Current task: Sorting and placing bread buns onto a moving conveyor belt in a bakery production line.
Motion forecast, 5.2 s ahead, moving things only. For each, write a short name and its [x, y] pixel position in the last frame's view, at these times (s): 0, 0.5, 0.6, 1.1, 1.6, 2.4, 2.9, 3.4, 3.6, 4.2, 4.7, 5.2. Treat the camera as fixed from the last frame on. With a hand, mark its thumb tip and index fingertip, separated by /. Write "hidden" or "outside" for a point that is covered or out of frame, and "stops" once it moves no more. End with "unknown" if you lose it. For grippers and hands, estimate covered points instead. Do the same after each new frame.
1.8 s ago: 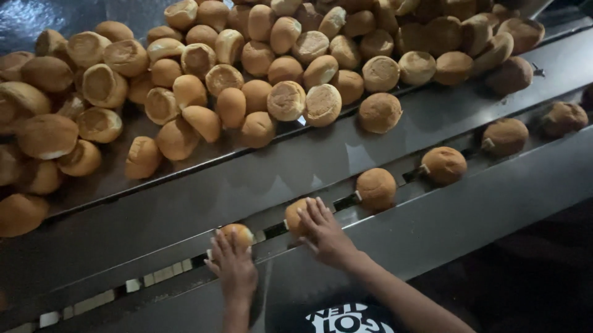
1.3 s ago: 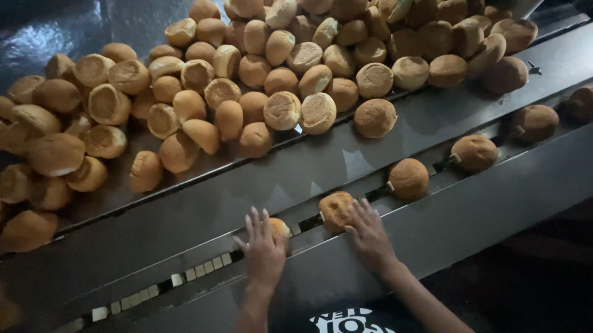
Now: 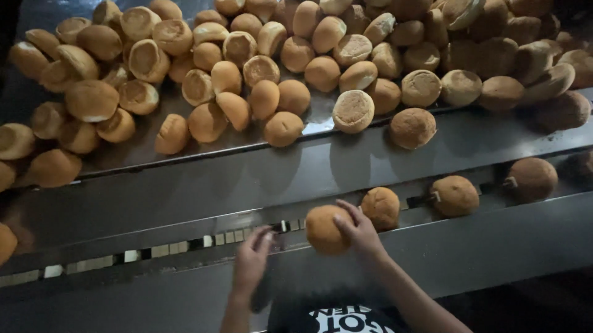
golden bread bun: [327, 229] [338, 217] [349, 212] [409, 194] [541, 167] [541, 167] [541, 167] [541, 167] hidden hidden hidden hidden
creased golden bun: [283, 129] [283, 129] [283, 129] [283, 129] [290, 129] [358, 210] [328, 203] [405, 153] stops
golden bread bun: [264, 99] [264, 99] [264, 99] [264, 99] [264, 99] [391, 198] [394, 198] [474, 152] stops
golden bread bun: [412, 128] [412, 128] [412, 128] [412, 128] [409, 125] [427, 194] [539, 137] [539, 137] [539, 137] [539, 137] hidden hidden
pale-bottomed bun: [353, 111] [353, 111] [353, 111] [353, 111] [353, 111] [353, 111] [353, 111] [360, 104] [352, 105] [336, 200] [371, 197] [371, 197]
golden bread bun: [233, 110] [233, 110] [233, 110] [233, 110] [233, 110] [233, 110] [233, 110] [233, 110] [233, 110] [261, 132] [291, 224] [261, 227]
golden bread bun: [226, 79] [226, 79] [226, 79] [226, 79] [226, 79] [226, 79] [226, 79] [226, 79] [226, 79] [245, 102] [275, 180] [319, 188]
left hand: [268, 236]/[271, 228] [294, 140]/[278, 112] [302, 144]/[288, 121] [282, 164]/[284, 142] [296, 155]/[285, 126] [348, 233]/[356, 220] [308, 230]/[315, 214] [307, 184]/[299, 163] [273, 135]/[258, 104] [266, 137]/[252, 128] [286, 247]/[282, 230] [253, 249]/[248, 230]
right hand: [337, 218]/[334, 202] [341, 231]/[351, 211] [346, 227]/[362, 207] [367, 224]/[374, 209] [390, 143]/[407, 116] [403, 217]/[415, 192] [379, 226]/[376, 200] [348, 139]/[353, 100] [337, 130]/[347, 100] [336, 206]/[339, 206] [326, 216]/[326, 191] [325, 211]/[324, 177]

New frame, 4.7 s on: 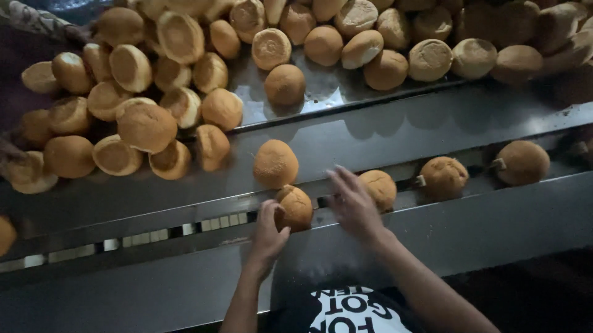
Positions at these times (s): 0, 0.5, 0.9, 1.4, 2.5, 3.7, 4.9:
golden bread bun: [293, 208] [262, 212] [288, 208] [319, 203] [319, 203] [319, 203] hidden
golden bread bun: [275, 164] [322, 172] [361, 192] [400, 185] [483, 173] hidden hidden
creased golden bun: [212, 147] [212, 147] [212, 147] [207, 161] [234, 215] [330, 189] [436, 184]
golden bread bun: [222, 109] [222, 109] [222, 109] [222, 109] [269, 158] [524, 165] [524, 165]
golden bread bun: [284, 85] [284, 85] [284, 85] [284, 85] [284, 85] [284, 85] [269, 137]
large golden bun: [147, 127] [147, 127] [147, 127] [147, 127] [147, 127] [147, 127] [191, 193]
golden bread bun: [170, 159] [170, 159] [170, 159] [170, 159] [170, 159] [170, 159] [218, 209]
left hand: [288, 232]/[284, 215] [254, 235]/[249, 216] [307, 232]/[294, 201] [241, 154]/[211, 130] [266, 213]/[252, 193] [233, 190]/[225, 177] [221, 213]/[173, 194]
right hand: [329, 201]/[329, 175] [328, 195]/[327, 159] [338, 216]/[348, 189] [365, 200]/[378, 181] [285, 181]/[268, 158] [335, 178]/[336, 158] [272, 161]/[255, 136]

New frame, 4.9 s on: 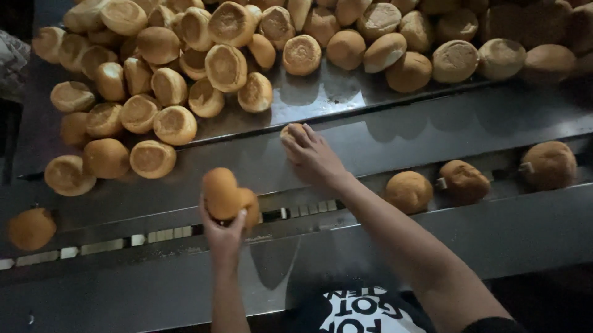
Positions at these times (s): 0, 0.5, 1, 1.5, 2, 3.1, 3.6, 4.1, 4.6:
golden bread bun: [295, 139] [359, 197] [385, 189] outside stops
large golden bun: [221, 192] [269, 199] [235, 217] [273, 215] outside stops
golden bread bun: [245, 209] [289, 218] [322, 205] [356, 200] [387, 197] [514, 162] stops
golden bread bun: [255, 93] [255, 93] [255, 93] [255, 93] [255, 93] [264, 133] [301, 212] [467, 187] [467, 187]
golden bread bun: hidden hidden hidden hidden hidden [372, 86] [394, 189] [440, 198] [542, 171]
golden bread bun: hidden hidden hidden hidden hidden [307, 143] [307, 143] [307, 143] [336, 171]
left hand: [247, 212]/[202, 194] [290, 216]/[258, 194] [254, 232]/[227, 213] [275, 234]/[269, 211] [281, 167]/[260, 147] [259, 159]/[245, 138] [274, 217]/[261, 200] [325, 182]/[306, 157] [347, 182]/[342, 157]
right hand: [295, 163]/[279, 139] [341, 225]/[334, 197] [372, 208]/[366, 179] [369, 185]/[360, 190] [403, 180]/[405, 175] [345, 135]/[356, 101] [363, 203]/[376, 181] [388, 214]/[395, 208] [380, 166]/[386, 136]

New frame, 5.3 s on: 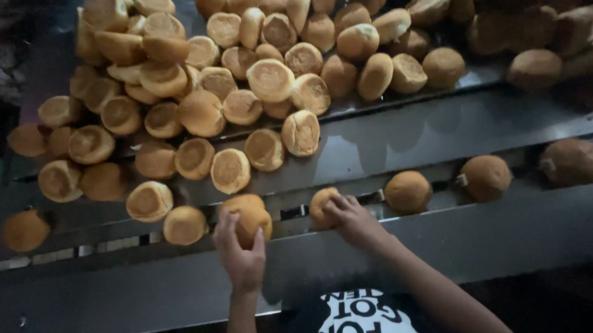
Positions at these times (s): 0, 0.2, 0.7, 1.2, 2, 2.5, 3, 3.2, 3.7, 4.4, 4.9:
golden bread bun: [246, 218] [218, 231] [243, 239] [199, 234] [261, 223] [261, 223] [321, 208] [537, 191] stops
golden bread bun: [325, 207] [336, 201] [543, 180] [543, 180] [543, 180] [543, 180] [543, 180] hidden hidden hidden hidden
golden bread bun: hidden [257, 208] [293, 204] [465, 203] stops
golden bread bun: [185, 226] [185, 226] [185, 226] [185, 226] [313, 218] [381, 219] stops
pale-bottomed bun: [231, 170] [231, 170] [231, 170] [231, 170] [222, 172] [247, 191] [257, 219] [257, 219] [290, 221] [438, 211] [438, 211]
golden bread bun: [264, 149] [264, 149] [264, 149] [264, 149] [264, 149] [271, 162] [205, 199] [208, 218] [236, 231] [371, 223] [371, 223]
golden bread bun: [300, 132] [300, 132] [300, 132] [300, 132] [300, 132] [300, 132] [300, 132] [300, 132] [300, 132] [312, 138] [276, 184]
left hand: [258, 232]/[236, 215] [225, 234]/[198, 221] [249, 248]/[231, 226] [205, 235]/[180, 224] [272, 178]/[254, 149] [270, 177]/[266, 176] [206, 202]/[207, 195] [213, 225]/[212, 219] [255, 226]/[234, 210] [319, 148]/[304, 122] [267, 184]/[258, 160]
right hand: [339, 227]/[322, 210] [342, 227]/[331, 203] [317, 213]/[305, 198] [291, 219]/[288, 192] [316, 242]/[314, 221] [316, 168]/[323, 131] [308, 226]/[312, 198] [295, 219]/[299, 185] [298, 255]/[289, 227] [384, 229]/[388, 207] [331, 149]/[325, 140]

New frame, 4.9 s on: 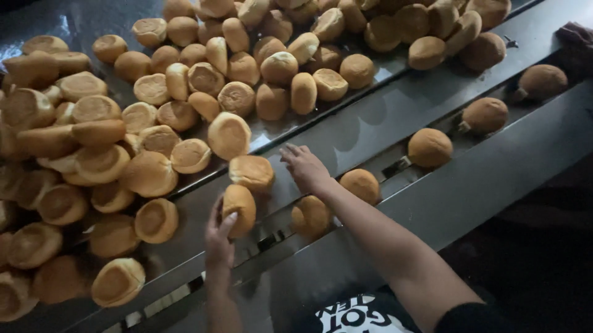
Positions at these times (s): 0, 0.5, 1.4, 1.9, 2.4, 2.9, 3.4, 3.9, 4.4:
golden bread bun: [238, 210] [227, 212] [247, 254] [372, 137] stops
golden bread bun: [251, 173] [251, 173] [254, 194] [363, 183] [416, 103] stops
pale-bottomed bun: [229, 136] [229, 136] [229, 136] [266, 152] [291, 231] [310, 207] [345, 190] [345, 190] hidden
golden bread bun: [330, 84] [330, 84] [330, 84] [330, 84] [330, 84] [325, 91] [292, 207] [382, 131] [382, 131]
golden bread bun: [303, 93] [303, 93] [303, 93] [303, 93] [303, 93] [303, 93] [303, 93] [298, 74] [282, 107]
golden bread bun: hidden hidden [271, 101] [271, 101] [271, 101] [271, 101] [271, 101] [271, 101] [262, 111]
left hand: [235, 214]/[221, 195] [234, 214]/[223, 200] [248, 232]/[233, 211] [286, 174]/[266, 157] [273, 237]/[276, 233] [321, 216]/[321, 205] [244, 192]/[233, 179] [312, 120]/[322, 87] [285, 134]/[276, 124]
right hand: [288, 164]/[280, 157] [343, 168]/[339, 164] [264, 197]/[261, 181] [360, 176]/[358, 174] [367, 127]/[369, 111] [325, 108]/[326, 85] [291, 228]/[282, 212] [333, 178]/[334, 169] [348, 95]/[351, 68]

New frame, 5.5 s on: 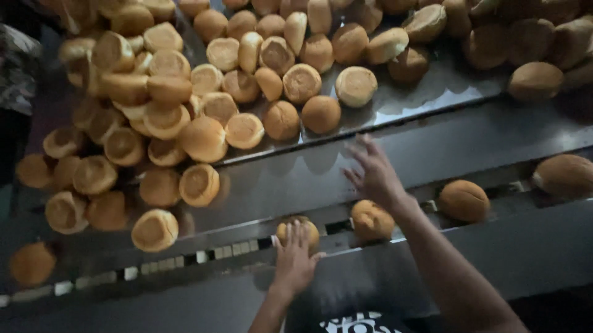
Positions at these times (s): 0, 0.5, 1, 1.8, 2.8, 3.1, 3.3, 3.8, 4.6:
golden bread bun: [297, 234] [335, 206] [335, 206] [335, 206] hidden hidden hidden hidden hidden
golden bread bun: [321, 114] [305, 125] [321, 171] [526, 232] [526, 232] [526, 232] [526, 232] [526, 232] hidden
golden bread bun: [245, 130] [236, 125] [237, 206] [380, 287] stops
cracked brown bun: [282, 120] [282, 120] [282, 120] [324, 188] [337, 168] stops
pale-bottomed bun: [356, 86] [337, 99] [364, 138] stops
golden bread bun: [203, 139] [203, 139] [203, 139] [203, 139] [270, 240] [312, 235] [350, 234] [355, 218] [425, 210]
golden bread bun: hidden hidden hidden hidden [281, 257] [292, 233] [318, 220] [296, 243] [346, 225]
pale-bottomed bun: hidden hidden hidden hidden [287, 205] [287, 205] [287, 205] [287, 205] [296, 194]
left hand: [324, 252]/[305, 224] [264, 146]/[251, 117] [231, 200]/[214, 197] [273, 242]/[255, 206] [282, 257]/[254, 245] [297, 275]/[290, 244] [326, 253]/[320, 217] [283, 244]/[281, 232] [306, 216]/[297, 185]
right hand: [345, 172]/[345, 148] [312, 141]/[316, 117] [333, 184]/[337, 166] [330, 210]/[330, 180] [294, 223]/[291, 194] [352, 230]/[348, 228] [354, 233]/[363, 198] [373, 235]/[368, 206] [346, 197]/[353, 163]

